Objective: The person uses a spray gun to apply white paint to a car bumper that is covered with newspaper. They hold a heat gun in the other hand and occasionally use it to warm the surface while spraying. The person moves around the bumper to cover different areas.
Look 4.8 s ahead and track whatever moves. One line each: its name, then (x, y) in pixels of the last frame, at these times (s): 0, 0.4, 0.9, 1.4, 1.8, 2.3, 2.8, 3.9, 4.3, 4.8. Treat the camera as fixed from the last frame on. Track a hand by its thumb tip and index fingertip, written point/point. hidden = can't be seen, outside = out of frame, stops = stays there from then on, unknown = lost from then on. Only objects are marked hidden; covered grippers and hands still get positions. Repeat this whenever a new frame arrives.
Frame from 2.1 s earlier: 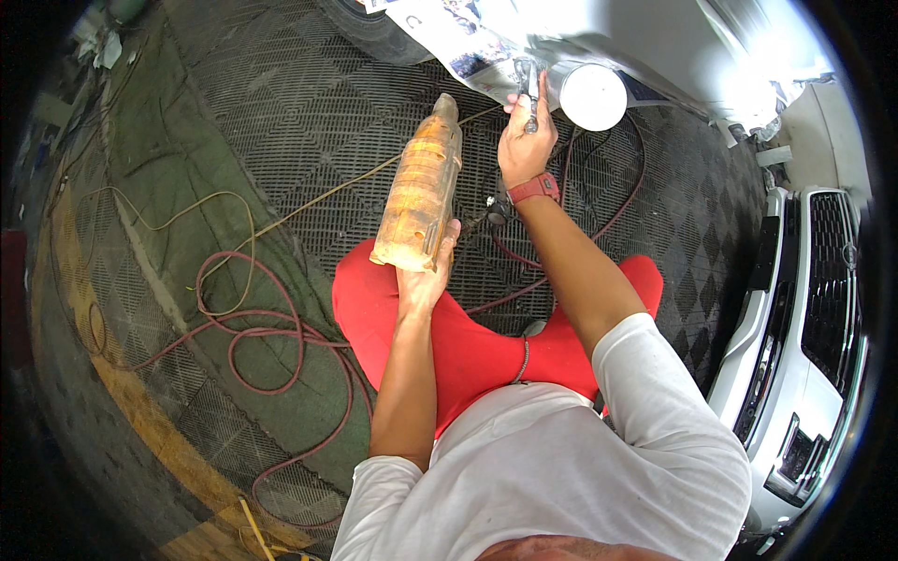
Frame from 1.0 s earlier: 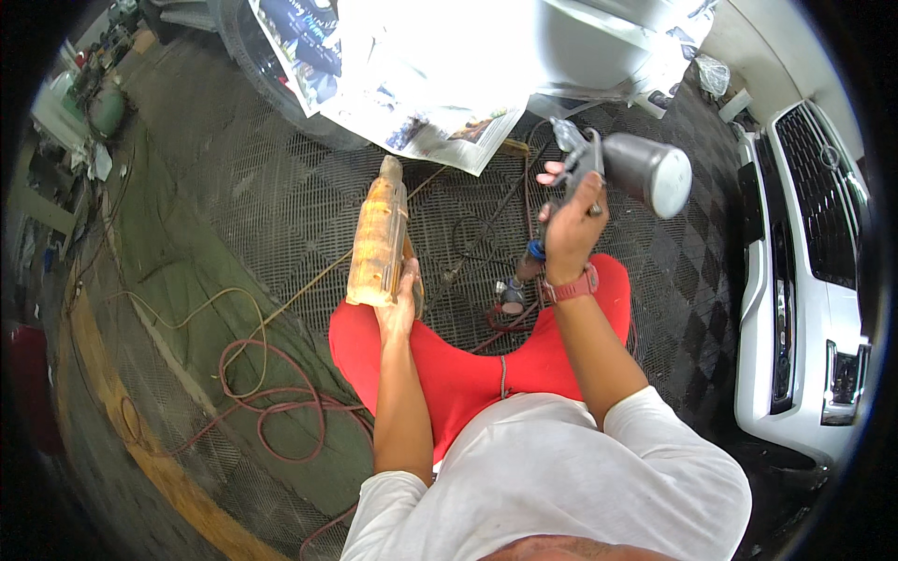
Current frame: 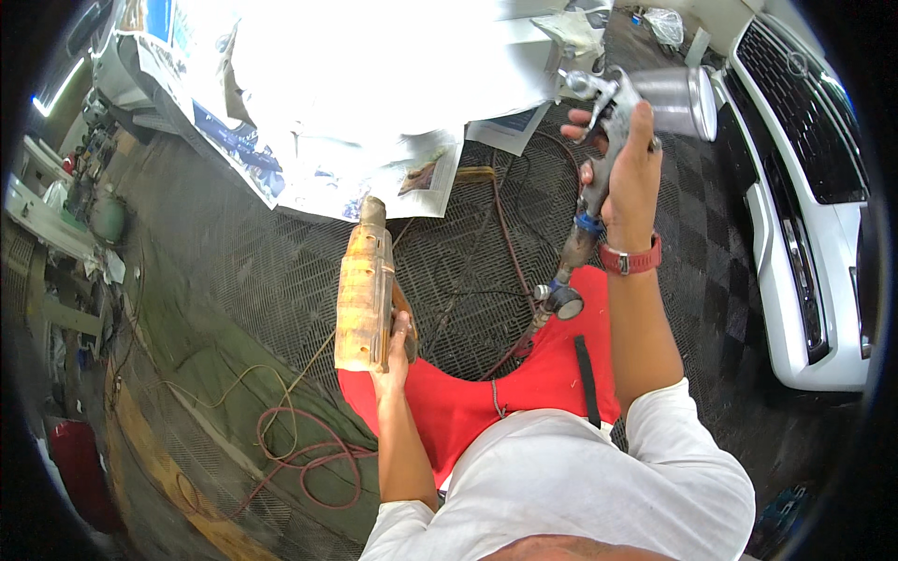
orange heat gun: (366, 292) (391, 288) (377, 265) (312, 316) (298, 310) (387, 289) (382, 292) (368, 298) (372, 295) (377, 298)
metal spray gun with paint cup: (627, 109) (603, 52) (618, 99) (485, 42) outside outside outside outside outside outside
left hand: (400, 313)/(398, 316) (433, 319)/(419, 310) (442, 295)/(419, 284) (383, 324)/(363, 321) (362, 318)/(351, 317) (429, 311)/(420, 309) (425, 318)/(418, 315) (412, 321)/(403, 318) stops
right hand: (642, 103)/(593, 100) (622, 45)/(575, 58) (634, 102)/(593, 104) (487, 49)/(453, 81) outside outside/(416, 22) outside unknown

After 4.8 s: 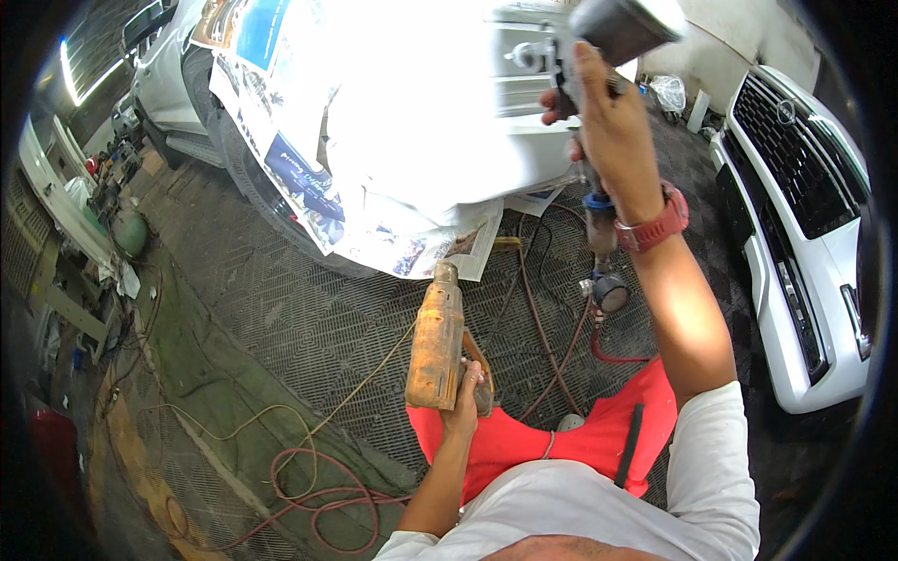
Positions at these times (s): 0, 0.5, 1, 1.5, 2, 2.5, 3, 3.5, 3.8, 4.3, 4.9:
orange heat gun: (438, 342) (436, 349) (424, 351) (384, 355) (389, 361) (401, 359) (414, 358) (405, 363) (394, 365) (392, 361) (395, 350)
metal spray gun with paint cup: (579, 59) (502, 145) (578, 158) (552, 271) (501, 276) (537, 264) (552, 258) (498, 267) (467, 222) (460, 224) (535, 266)
left hand: (475, 364)/(464, 360) (474, 367)/(461, 364) (459, 350)/(451, 352) (411, 353)/(403, 354) (418, 366)/(409, 368) (432, 370)/(418, 369) (437, 377)/(429, 366) (426, 381)/(420, 368) (418, 377)/(413, 370) (416, 371)/(411, 365) (419, 360)/(410, 354)
right hand: (579, 48)/(552, 73) (490, 167)/(487, 177) (570, 177)/(558, 178) (545, 285)/(544, 261) (500, 295)/(492, 268) (532, 279)/(526, 257) (551, 264)/(529, 267) (494, 286)/(485, 262) (461, 244)/(450, 214) (454, 253)/(440, 233) (537, 276)/(513, 276)

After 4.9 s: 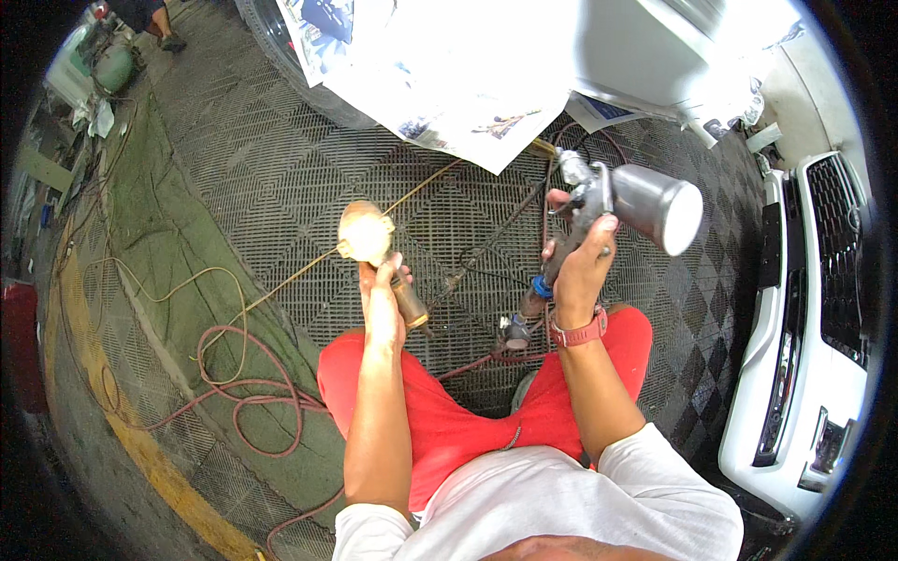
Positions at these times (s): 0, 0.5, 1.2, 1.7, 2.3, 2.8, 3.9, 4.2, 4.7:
orange heat gun: (368, 236) (350, 234) (371, 218) (375, 215) (404, 209) (411, 208) (408, 215) (392, 224) (402, 317)
metal spray gun with paint cup: (606, 196) (536, 155) (576, 129) (729, 150) (791, 120) (813, 175) (606, 173) (637, 95) (765, 61)
left hand: (396, 259)/(386, 245) (389, 246)/(378, 242) (404, 234)/(396, 230) (406, 231)/(396, 227) (430, 226)/(422, 222) (439, 227)/(432, 221) (440, 234)/(429, 227) (424, 244)/(414, 241) (445, 345)/(427, 334)
right hand: (608, 212)/(567, 194) (542, 175)/(489, 186) (551, 155)/(556, 122) (751, 170)/(692, 133) (824, 121)/(775, 99) (826, 170)/(794, 159) (596, 183)/(576, 169) (620, 131)/(620, 81) (781, 73)/(733, 52)

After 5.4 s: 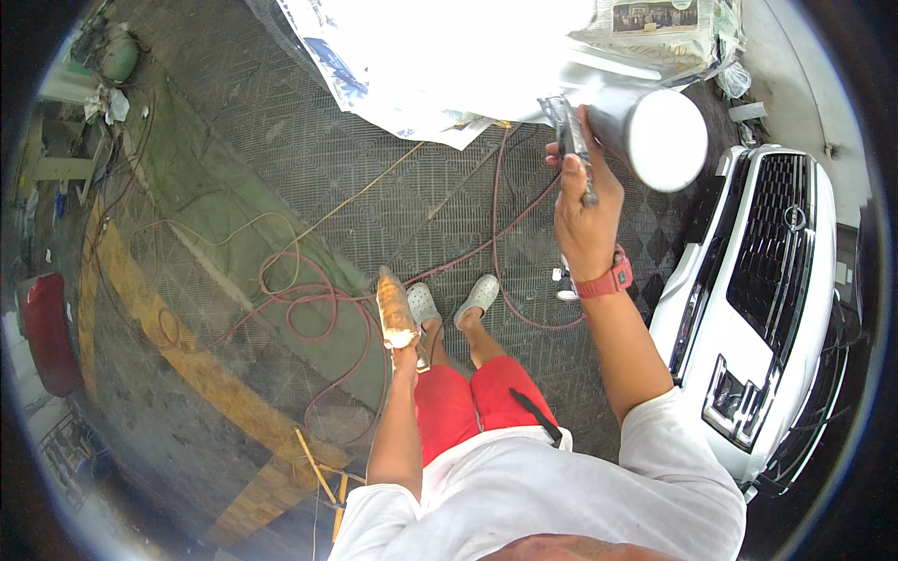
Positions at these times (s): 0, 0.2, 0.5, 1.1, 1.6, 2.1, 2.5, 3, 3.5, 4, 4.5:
orange heat gun: (396, 310) (396, 314) (394, 319) (391, 324) (395, 325) (395, 325) (418, 339) (462, 355) (367, 247) (401, 220) (414, 213)
metal spray gun with paint cup: (589, 133) (541, 126) (550, 113) (551, 80) (661, 124) (653, 138) (569, 272) (591, 333) (586, 345) (579, 339) (492, 320)
left hand: (416, 330)/(407, 326) (414, 335)/(408, 330) (413, 339)/(407, 332) (412, 340)/(404, 333) (414, 341)/(402, 335) (413, 337)/(413, 331) (444, 342)/(426, 330) (479, 353)/(466, 350) (383, 257)/(363, 251) (385, 244)/(381, 225) (510, 341)/(500, 327)
right hand: (565, 152)/(574, 120) (516, 147)/(523, 124) (543, 121)/(521, 120) (550, 82)/(513, 92) (663, 128)/(624, 122) (638, 141)/(631, 129) (554, 299)/(556, 258) (582, 353)/(585, 349) (571, 356)/(574, 356) (560, 346)/(568, 343) (502, 335)/(497, 325)

